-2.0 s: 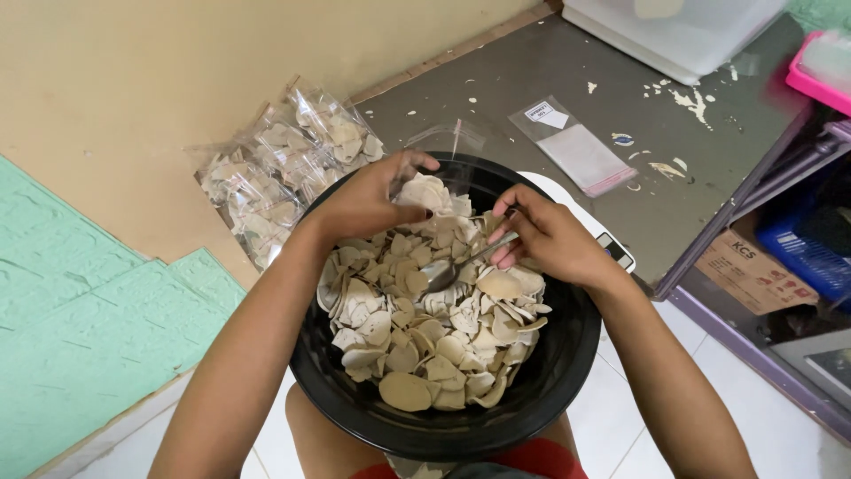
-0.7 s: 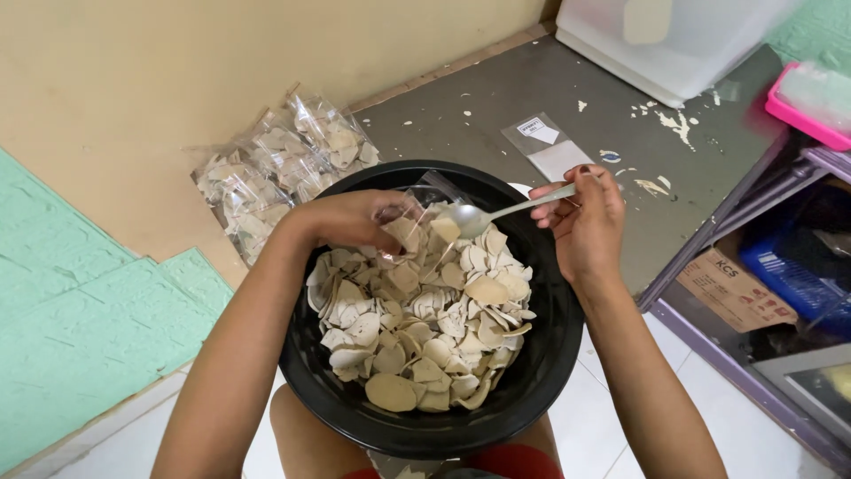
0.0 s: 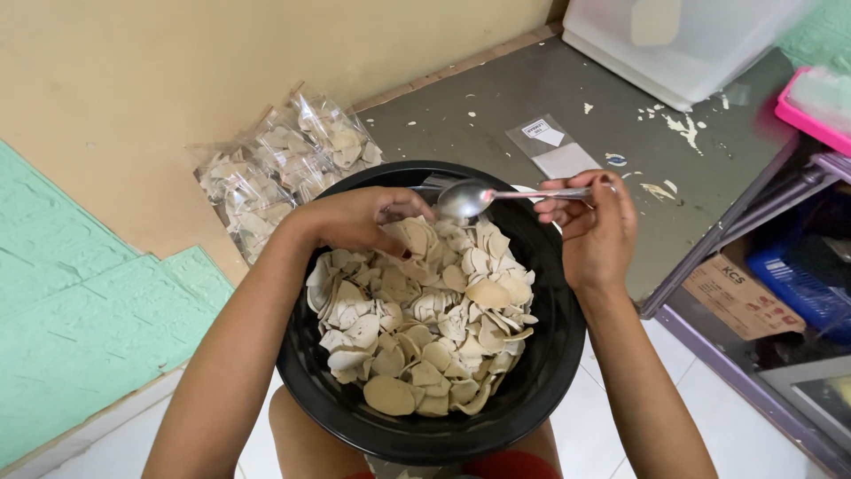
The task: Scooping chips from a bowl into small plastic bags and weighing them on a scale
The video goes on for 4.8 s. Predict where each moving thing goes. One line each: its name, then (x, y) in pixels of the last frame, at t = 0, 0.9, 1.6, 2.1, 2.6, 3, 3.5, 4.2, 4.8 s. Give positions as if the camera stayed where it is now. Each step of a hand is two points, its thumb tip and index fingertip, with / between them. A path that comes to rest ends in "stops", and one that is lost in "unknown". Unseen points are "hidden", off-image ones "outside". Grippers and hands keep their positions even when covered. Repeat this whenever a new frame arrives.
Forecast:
metal spoon: (503, 196) (460, 241) (437, 260) (448, 260) (444, 276) (448, 285) (445, 289) (447, 285) (441, 302)
small clear plastic bag: (416, 237) (409, 178) (408, 177) (410, 178) (409, 182) (409, 184) (407, 185) stops
left hand: (405, 256)/(432, 214) (413, 208)/(417, 163) (408, 219)/(414, 164) (413, 220)/(418, 164) (412, 224)/(421, 170) (413, 225)/(420, 172) (412, 229)/(421, 176) (410, 231)/(420, 178) (410, 235)/(419, 183)
right hand: (605, 178)/(581, 182) (523, 210)/(503, 205) (493, 236)/(467, 233) (501, 235)/(485, 233) (488, 267)/(465, 261) (482, 278)/(460, 275) (472, 282)/(465, 272) (476, 281)/(471, 263) (464, 293)/(460, 290)

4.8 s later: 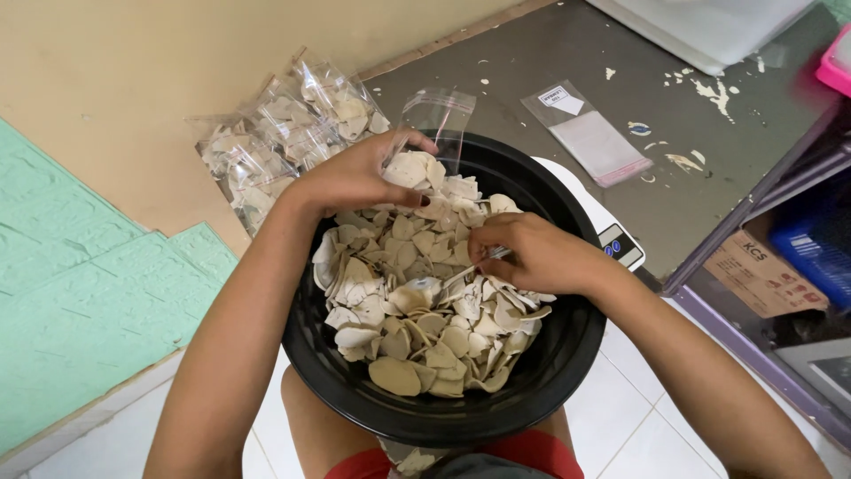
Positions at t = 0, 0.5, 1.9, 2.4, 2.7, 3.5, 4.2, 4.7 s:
metal spoon: (455, 278) (462, 254) (530, 129) (534, 128) (519, 140) (500, 159) (498, 165) (494, 170)
small clear plastic bag: (422, 160) (421, 164) (438, 188) (392, 104) (288, 51) (365, 87) (363, 109) (367, 113)
left hand: (423, 207)/(431, 151) (417, 216)/(427, 161) (427, 240)/(444, 186) (406, 134)/(380, 71) (307, 52)/(267, 24) (385, 92)/(350, 58) (382, 138)/(355, 110) (375, 140)/(349, 108)
right hand: (479, 269)/(475, 265) (490, 237)/(497, 235) (556, 165)/(567, 168) (559, 166)/(563, 175) (545, 169)/(553, 182) (528, 187)/(541, 194) (524, 192)/(537, 198) (523, 196)/(534, 201)

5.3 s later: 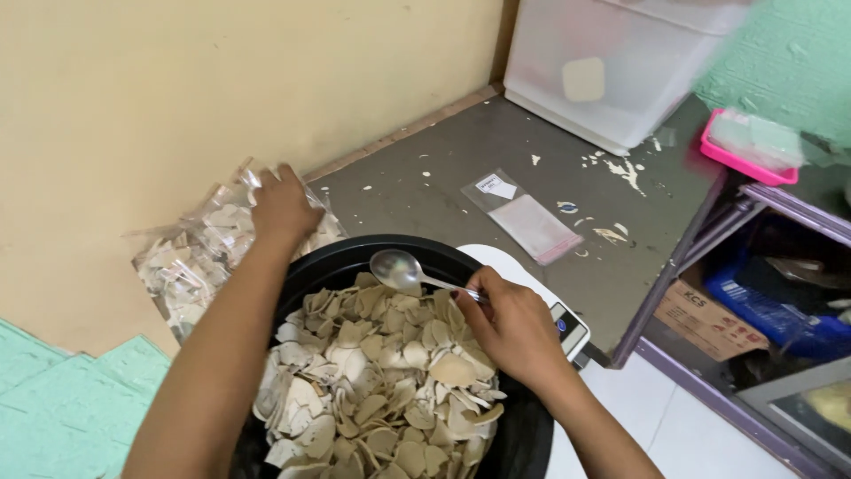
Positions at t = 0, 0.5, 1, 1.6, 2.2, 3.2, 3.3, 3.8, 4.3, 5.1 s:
metal spoon: (427, 279) (572, 197) (550, 230) (583, 228) (445, 248) (466, 221) (476, 214) (449, 240) (428, 259) (436, 257)
small clear plastic bag: (303, 216) (284, 207) stops
small clear plastic bag: hidden hidden (533, 227) (562, 249) (398, 282) (403, 271) (407, 276) (403, 271) (397, 304) (395, 281)
black bowl of chips: (392, 383) (377, 390) (382, 390) (387, 397) stops
left hand: (322, 212)/(282, 172) (362, 262)/(351, 226) (370, 270)/(358, 241) (370, 267)/(354, 234) (401, 274)/(382, 201) (373, 272)/(366, 226) (375, 274)/(371, 228) (382, 270)/(377, 231) (407, 311)/(408, 267) (356, 233)/(362, 231)
right hand: (457, 300)/(471, 302) (577, 237)/(569, 249) (561, 247)/(561, 245) (593, 249)/(595, 246) (455, 287)/(456, 299) (453, 259)/(455, 258) (453, 264)/(475, 260) (439, 283)/(453, 269) (430, 303)/(425, 285) (432, 313)/(434, 258)

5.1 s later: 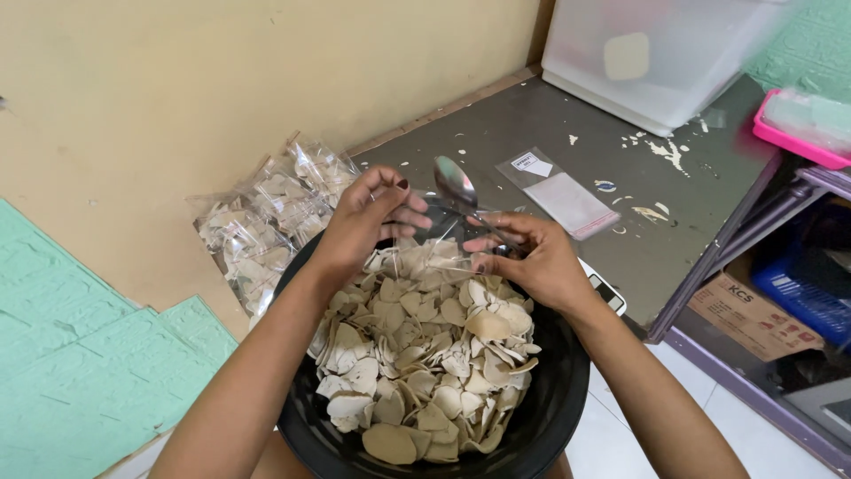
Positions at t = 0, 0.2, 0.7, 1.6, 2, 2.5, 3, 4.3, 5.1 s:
metal spoon: (476, 213) (479, 205) (493, 195) (480, 203) (463, 224) (465, 222) (508, 173) (518, 261) (497, 275)
small clear plastic bag: (436, 234) (436, 229) (448, 220) (437, 230) (450, 271) (455, 276) (439, 270) (420, 268) (418, 274)
left hand: (402, 186)/(407, 186) (398, 186)/(399, 186) (431, 267)/(423, 168) (416, 213)/(421, 191) (446, 260)/(480, 245) (456, 255)/(452, 256) (429, 254)/(430, 248) (421, 259)/(408, 258) (423, 260)/(412, 261)
right hand: (471, 266)/(474, 215) (473, 262)/(477, 207) (478, 247)/(488, 199) (473, 252)/(484, 210) (466, 268)/(467, 230) (472, 259)/(473, 243) (539, 219)/(517, 194) (564, 188)/(534, 218) (523, 203)/(508, 233)

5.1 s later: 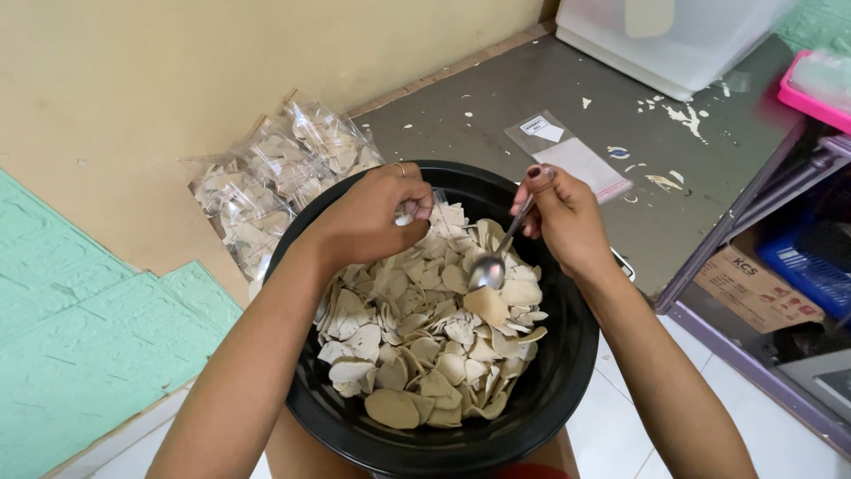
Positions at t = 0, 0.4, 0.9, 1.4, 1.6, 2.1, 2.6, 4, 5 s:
metal spoon: (505, 242) (488, 284) (483, 276) (511, 210) (504, 205) (488, 198) (541, 160) (465, 280) (464, 284)
small clear plastic bag: (423, 239) (426, 242) (425, 244) (420, 248) (420, 248) (430, 241) (435, 227) stops
left hand: (428, 225)/(416, 225) (427, 227)/(416, 228) (427, 230)/(416, 230) (433, 240)/(425, 238) (433, 240)/(427, 236) (434, 230)/(432, 228) (436, 218)/(425, 215) (437, 213)/(427, 209) (436, 220)/(427, 219)
right hand: (536, 165)/(518, 198) (493, 220)/(487, 222) (496, 213)/(492, 209) (589, 152)/(568, 162) (581, 153)/(552, 173) (563, 157)/(532, 178) (654, 155)/(613, 162) (495, 214)/(487, 234) (493, 214)/(484, 234)

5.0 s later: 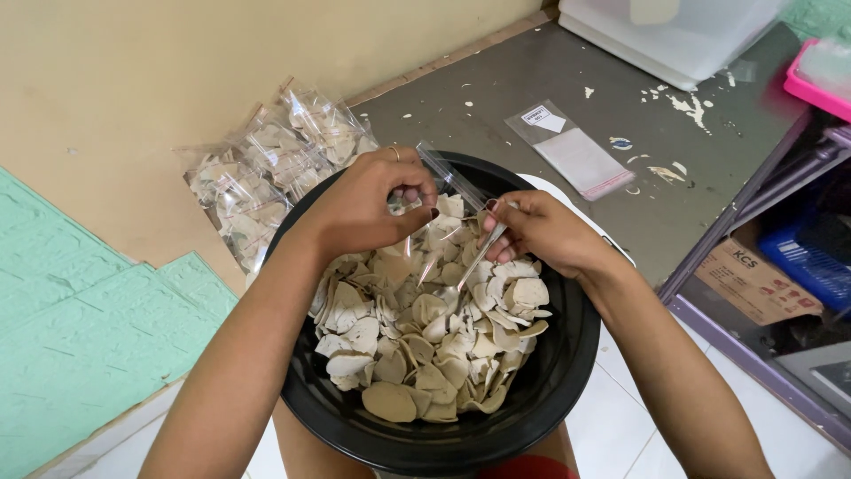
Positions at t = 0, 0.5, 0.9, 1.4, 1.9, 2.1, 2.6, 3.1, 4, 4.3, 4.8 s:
metal spoon: (464, 278) (474, 260) (511, 214) (495, 205) (479, 207) (508, 176) (463, 259) (454, 286) (466, 270) (510, 214) (498, 199)
small clear plastic bag: (429, 224) (416, 239) (414, 241) (433, 247) (438, 249) (440, 240) (434, 225) (433, 226) (433, 229) (433, 232) (430, 239)
left hand: (435, 212)/(427, 212) (432, 219)/(423, 216) (425, 225)/(424, 222) (445, 233)/(451, 229) (451, 233)/(459, 230) (443, 226)/(450, 221) (435, 217)/(434, 216) (436, 217)/(434, 218) (436, 219)/(431, 218) (433, 217)/(432, 220) (438, 228)/(439, 223)
right hand: (494, 206)/(485, 227) (507, 180)/(500, 204) (584, 143)/(562, 165) (567, 147)/(544, 169) (514, 187)/(494, 190) (595, 148)/(570, 149) (509, 192)/(490, 206) (483, 227)/(463, 240) (507, 198)/(491, 191) (598, 147)/(586, 143) (589, 147)/(554, 153)

